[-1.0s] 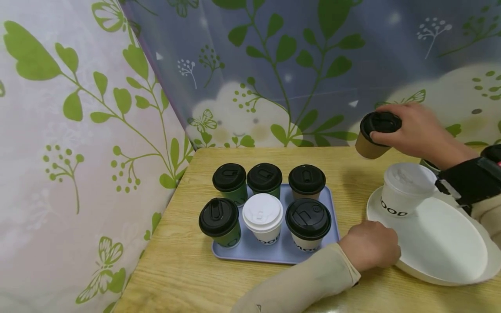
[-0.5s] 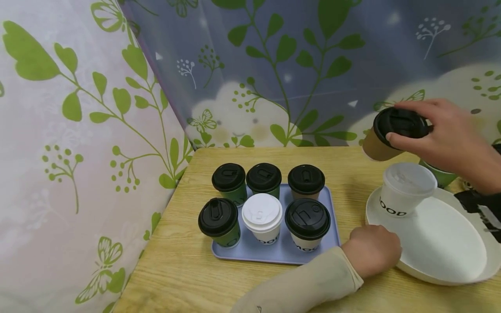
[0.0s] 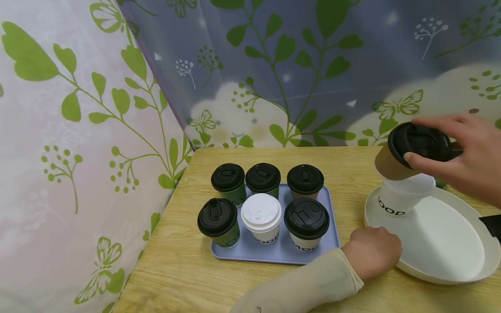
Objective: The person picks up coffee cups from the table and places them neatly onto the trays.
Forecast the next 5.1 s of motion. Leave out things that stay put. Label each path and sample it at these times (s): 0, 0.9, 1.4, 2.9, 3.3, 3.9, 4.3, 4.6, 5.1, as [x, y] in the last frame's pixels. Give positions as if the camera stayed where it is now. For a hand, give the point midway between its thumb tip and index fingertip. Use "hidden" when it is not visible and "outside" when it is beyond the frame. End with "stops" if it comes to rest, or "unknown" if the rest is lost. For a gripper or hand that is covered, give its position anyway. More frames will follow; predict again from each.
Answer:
brown paper coffee cup with black lid: [409, 151] [436, 187] [446, 202] [411, 220] [400, 221] stops
left hand: [380, 250] [384, 253] [389, 257] [401, 267] [404, 266] [403, 261] [401, 266] stops
right hand: [403, 137] [432, 167] [440, 184] [402, 209] [391, 211] [385, 209] [403, 191] [447, 151] [434, 140]

